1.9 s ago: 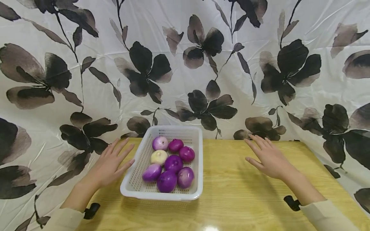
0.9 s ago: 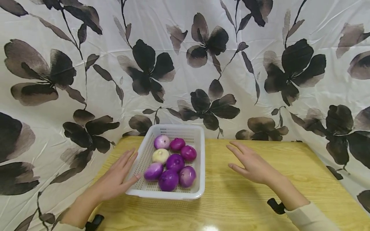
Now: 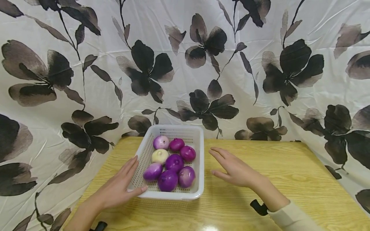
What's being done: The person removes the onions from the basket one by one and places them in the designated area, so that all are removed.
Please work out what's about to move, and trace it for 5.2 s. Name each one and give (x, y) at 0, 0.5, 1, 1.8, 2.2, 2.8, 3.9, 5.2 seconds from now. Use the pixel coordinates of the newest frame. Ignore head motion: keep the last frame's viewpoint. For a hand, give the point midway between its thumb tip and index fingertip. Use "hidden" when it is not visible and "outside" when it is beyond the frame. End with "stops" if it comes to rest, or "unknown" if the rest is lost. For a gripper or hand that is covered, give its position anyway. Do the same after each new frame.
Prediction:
purple and white streaked onion: (186, 176) (186, 176) (186, 176) (185, 177) (185, 176) (185, 167) (197, 158) (212, 156)
right hand: (204, 159) (192, 165) (184, 169) (180, 176) (179, 177) (177, 166) (190, 156) (205, 155)

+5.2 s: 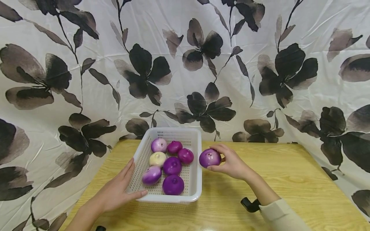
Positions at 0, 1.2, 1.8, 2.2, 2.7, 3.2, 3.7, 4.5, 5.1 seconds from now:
purple and white streaked onion: (210, 158) (219, 150) (219, 147) stops
right hand: (202, 157) (213, 148) (213, 146) (214, 144) (213, 144) (214, 144) (215, 144) (220, 148) (218, 152)

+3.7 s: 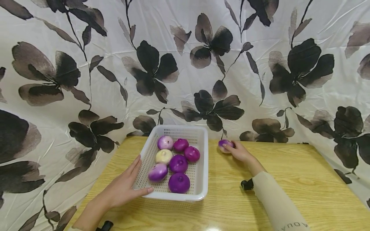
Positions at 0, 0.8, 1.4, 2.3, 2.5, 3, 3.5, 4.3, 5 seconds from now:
right hand: (221, 143) (227, 147) (225, 151) (208, 158) (203, 160) (189, 166) (178, 175) (172, 183) (170, 177)

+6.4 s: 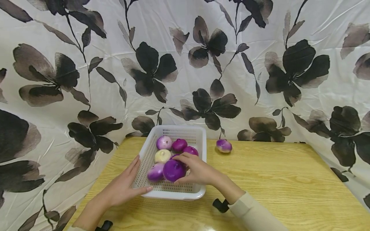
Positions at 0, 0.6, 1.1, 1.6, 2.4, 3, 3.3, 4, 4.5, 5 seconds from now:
deep purple onion: (174, 171) (187, 163) (196, 153) (209, 154) (227, 152) (236, 150) (239, 148) (242, 146) stops
right hand: (169, 170) (180, 163) (191, 153) (202, 154) (220, 151) (229, 149) (233, 148) (236, 145) stops

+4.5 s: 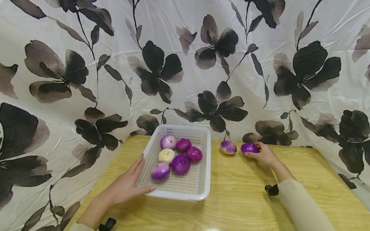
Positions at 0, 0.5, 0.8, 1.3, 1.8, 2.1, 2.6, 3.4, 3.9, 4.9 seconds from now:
right hand: (244, 149) (244, 148) (244, 149) (244, 150) (249, 153) (250, 155) (248, 155) (229, 156) (213, 157) (190, 161)

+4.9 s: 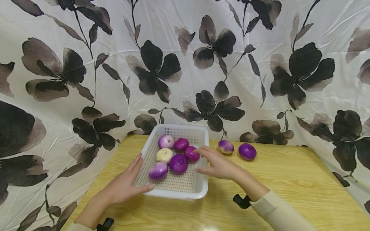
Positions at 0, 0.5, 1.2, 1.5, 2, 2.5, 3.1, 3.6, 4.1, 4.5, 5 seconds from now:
deep purple onion: (179, 164) (179, 164) (178, 164) (178, 164) (176, 166) (176, 166) (177, 162) (181, 163) (185, 163) (189, 163) (204, 158)
right hand: (189, 160) (179, 162) (170, 160) (171, 163) (170, 165) (170, 165) (170, 161) (174, 161) (179, 161) (182, 161) (196, 157)

